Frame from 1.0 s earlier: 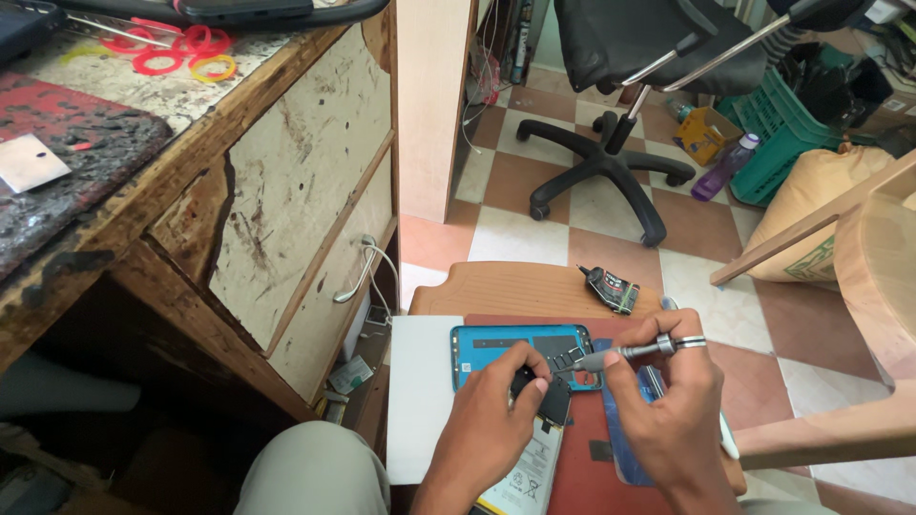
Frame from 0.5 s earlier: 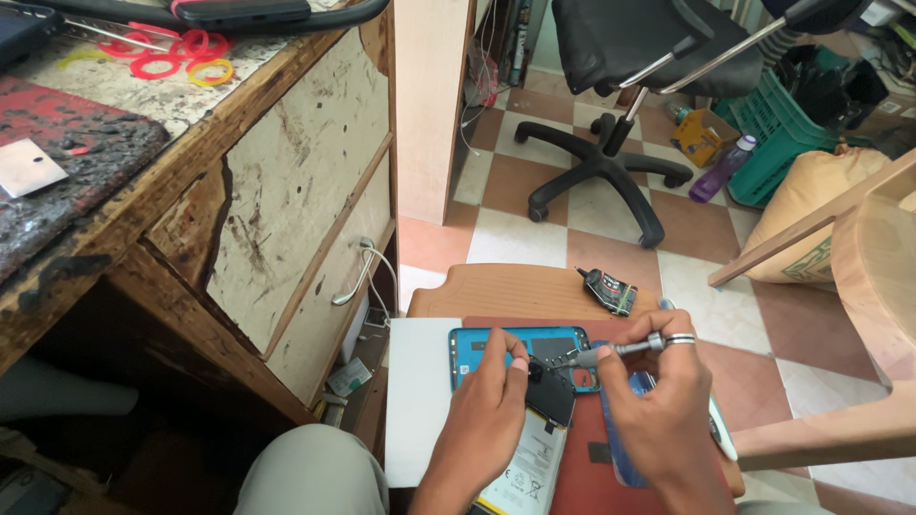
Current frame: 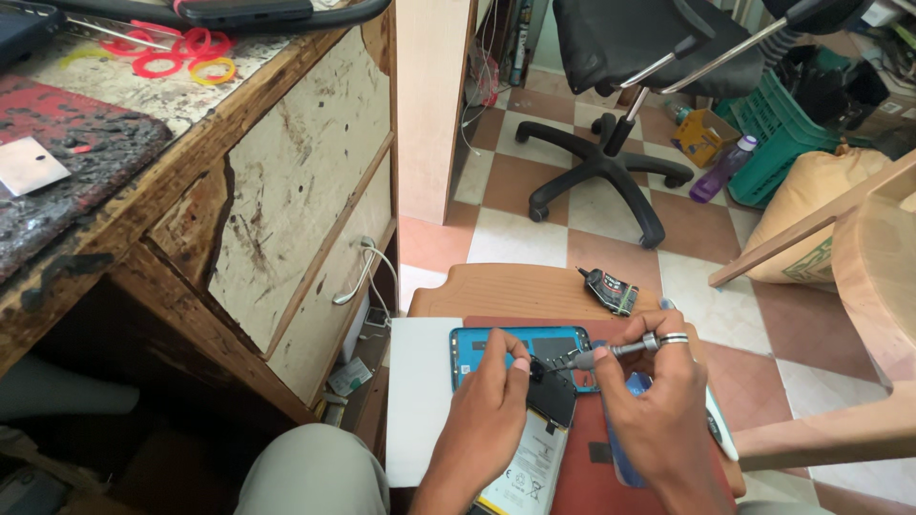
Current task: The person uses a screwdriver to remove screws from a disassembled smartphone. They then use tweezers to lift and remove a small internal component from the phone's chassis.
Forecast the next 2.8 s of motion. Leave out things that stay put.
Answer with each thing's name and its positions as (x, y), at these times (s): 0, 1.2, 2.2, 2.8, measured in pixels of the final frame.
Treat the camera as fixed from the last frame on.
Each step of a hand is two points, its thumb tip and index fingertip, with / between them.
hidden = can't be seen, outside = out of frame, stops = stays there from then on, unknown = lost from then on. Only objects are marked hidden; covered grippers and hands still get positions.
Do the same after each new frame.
left hand: (522, 359)/(519, 363) (517, 357)/(523, 365) (531, 359)/(532, 366) (543, 368)/(538, 377)
right hand: (601, 346)/(627, 336) (604, 343)/(642, 341) (581, 362)/(615, 343) (602, 342)/(628, 350)

